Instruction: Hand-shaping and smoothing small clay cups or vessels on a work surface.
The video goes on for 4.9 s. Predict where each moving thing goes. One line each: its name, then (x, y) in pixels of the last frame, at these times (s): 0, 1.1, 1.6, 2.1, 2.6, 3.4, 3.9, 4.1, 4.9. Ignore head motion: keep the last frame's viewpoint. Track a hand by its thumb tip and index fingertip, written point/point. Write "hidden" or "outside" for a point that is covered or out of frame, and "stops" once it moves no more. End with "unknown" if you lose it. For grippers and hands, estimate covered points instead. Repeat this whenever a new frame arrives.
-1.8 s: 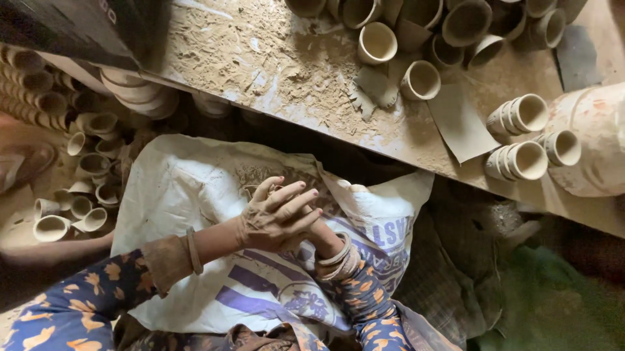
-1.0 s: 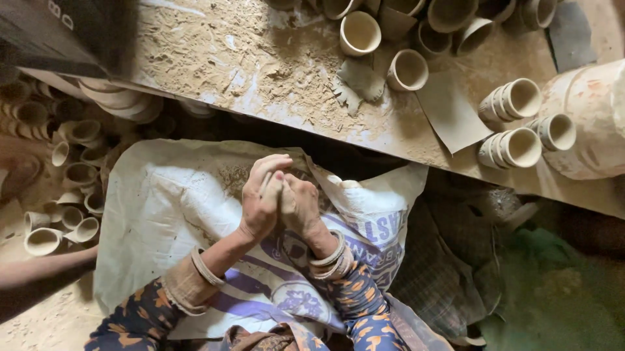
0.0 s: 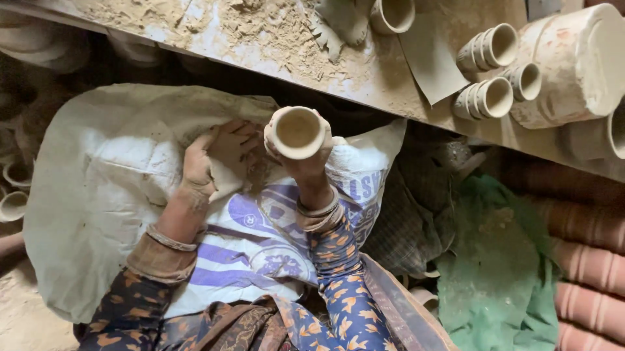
small clay cup: (297, 133) (236, 140) (278, 144) (310, 154) (300, 137) (290, 150) (290, 158) (289, 147) (306, 146)
worn sandpaper piece: (230, 164) (222, 165) (219, 157) (218, 156) (209, 158) (224, 149) (241, 163) (228, 133) (250, 155)
left hand: (217, 127)/(250, 122) (198, 121)/(235, 120) (195, 130)/(222, 117) (210, 154)/(226, 131) (199, 144)/(198, 134) (247, 164)/(250, 148) (279, 188)/(289, 173) (276, 166)/(281, 146) (249, 165)/(273, 145)
right hand: (320, 115)/(282, 120) (249, 153)/(246, 130) (302, 147)/(279, 121) (334, 124)/(289, 134) (336, 128)/(285, 117) (327, 129)/(279, 131) (306, 136)/(276, 142) (286, 137)/(282, 130) (305, 147)/(299, 135)

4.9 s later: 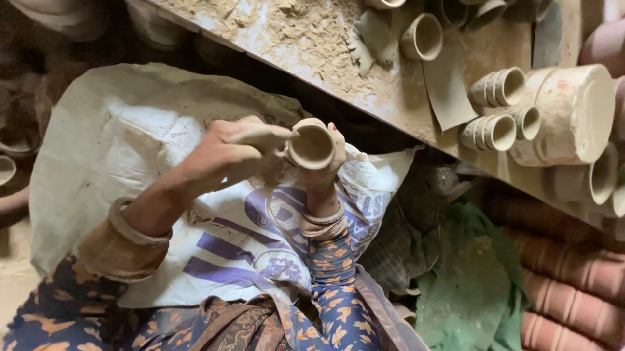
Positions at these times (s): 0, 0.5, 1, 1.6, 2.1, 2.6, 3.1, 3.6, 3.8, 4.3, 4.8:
small clay cup: (311, 145) (329, 133) (330, 123) (340, 122) (321, 128) (338, 137) (346, 133) (342, 131) (330, 155) (345, 176) hidden
worn sandpaper piece: (259, 148) (258, 40) (237, 54) (276, 87) (306, 121) (336, 102) (335, 110) (334, 116) (334, 119) (333, 129) (333, 138)
left hand: (257, 159)/(283, 141) (253, 48)/outside (214, 34)/(248, 5) (267, 62)/(294, 47) (313, 99)/(333, 85) (328, 93)/(354, 73) (346, 142)/(351, 94) (342, 135)/(352, 100) (329, 104)/(354, 100) (309, 119)/(338, 82) (345, 192)/(364, 170)
right hand: (310, 147)/(305, 133) (354, 135)/(312, 114) (367, 108)/(335, 94) (374, 128)/(339, 107) (340, 152)/(334, 132) (329, 161)/(341, 148) (324, 154)/(332, 138) (328, 156)/(330, 146) (341, 166)/(341, 156) (379, 162)/(360, 177) (376, 160)/(354, 165)

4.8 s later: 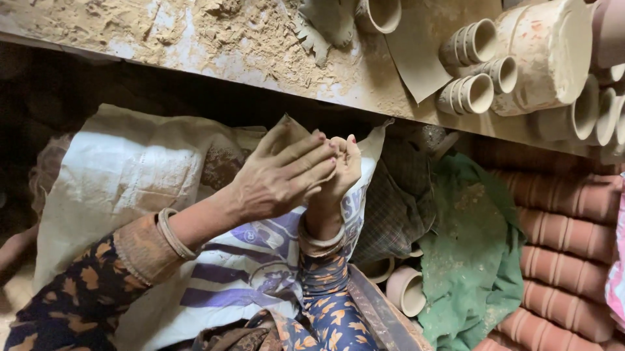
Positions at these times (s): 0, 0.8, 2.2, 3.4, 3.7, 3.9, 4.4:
small clay cup: hidden hidden hidden (318, 145) (296, 154) (314, 143) (306, 150)
worn sandpaper piece: (293, 137) (286, 130) (278, 120) (291, 121) (277, 155) (269, 144) (248, 112)
left hand: (318, 189)/(331, 163) (303, 178)/(325, 158) (298, 168)/(314, 144) (307, 178)/(323, 145) (297, 145)/(312, 118) (311, 171)/(315, 125) (247, 85)/(275, 73)
right hand: (346, 146)/(325, 154) (337, 137)/(321, 148) (328, 134)/(304, 147) (332, 117)/(324, 135) (317, 124)/(297, 127) (326, 118)/(313, 130) (322, 117)/(315, 144)

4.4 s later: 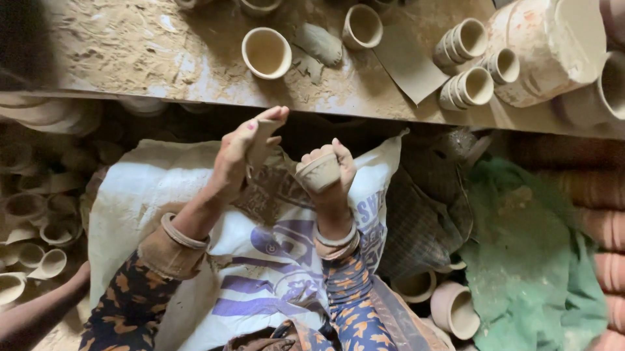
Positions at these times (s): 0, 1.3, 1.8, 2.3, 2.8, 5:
small clay cup: (319, 172) (308, 173) (321, 161) (323, 162) (316, 148) (342, 185)
worn sandpaper piece: (261, 143) (278, 160) (289, 177) (290, 186) (151, 189) hidden
white printed plastic sack: (239, 239) (239, 239) (248, 242) (244, 239) (254, 250) hidden
left hand: (254, 120)/(279, 106) (259, 109)/(286, 106) (303, 213)/(307, 190) (299, 218)/(310, 197) (151, 188)/(149, 172) unknown
right hand: (331, 139)/(327, 165) (320, 144)/(316, 155) (341, 141)/(326, 140) (345, 138)/(328, 137) (340, 134)/(322, 128) (334, 191)/(334, 182)

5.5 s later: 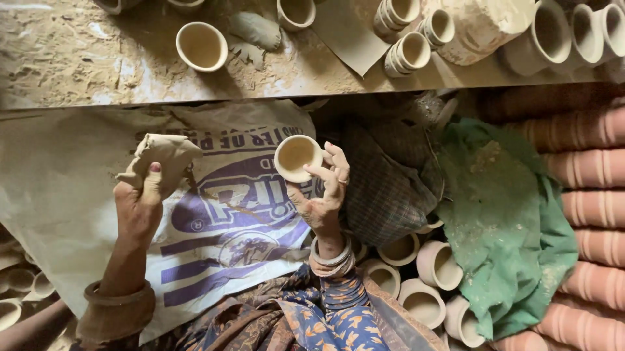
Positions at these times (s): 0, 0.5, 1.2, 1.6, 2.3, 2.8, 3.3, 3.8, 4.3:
small clay cup: (298, 158) (331, 155) (400, 46) (423, 35) (414, 29) stops
worn sandpaper piece: (164, 162) (111, 46) (131, 36) (134, 36) (142, 29) (176, 31) (117, 26) (124, 20) (109, 18)
small clay cup: (201, 47) (201, 47) (201, 47) (201, 47) (201, 47) (254, 50) (434, 8) (424, 24) (424, 24)
left hand: (151, 164)/(160, 150) (131, 52)/(98, 21) (145, 56)/(123, 35) (154, 59)/(127, 35) (150, 58)/(130, 23) (170, 49)/(158, 20) (118, 52)/(106, 25) (129, 41)/(116, 28) (107, 39)/(95, 11)
right hand: (284, 181)/(306, 167) (316, 173)/(335, 167) (380, 58)/(410, 49) (409, 45)/(423, 48) (304, 88)/(332, 68) (244, 81)/(258, 53) (419, 28)/(424, 24) (449, 16)/(457, 7) outside

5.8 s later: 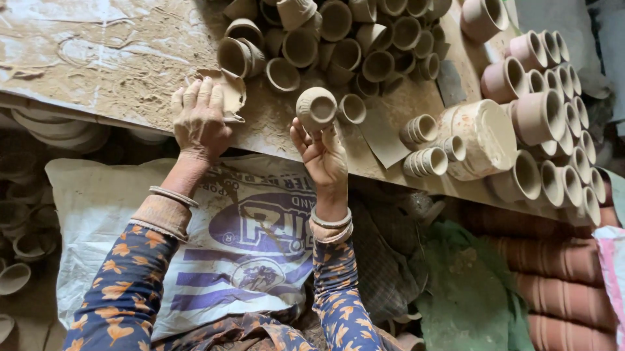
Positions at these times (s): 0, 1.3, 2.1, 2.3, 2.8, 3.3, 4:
worn sandpaper piece: (223, 94) (227, 218) (304, 261) (296, 262) (278, 250) (292, 262) hidden
small clay cup: (316, 108) (329, 239) (312, 247) (308, 250) (288, 250) hidden hidden
left hand: (220, 106)/(214, 83) (216, 220)/(230, 207) (304, 293)/(313, 253) (285, 274)/(301, 257) (288, 263)/(274, 229) (301, 279)/(294, 240) (302, 250)/(301, 226)
right hand: (331, 126)/(324, 112) (358, 232)/(341, 227) (328, 243)/(304, 248) (321, 242)/(299, 247) (302, 247)/(285, 246) (280, 256)/(274, 250) (297, 251)/(288, 248)

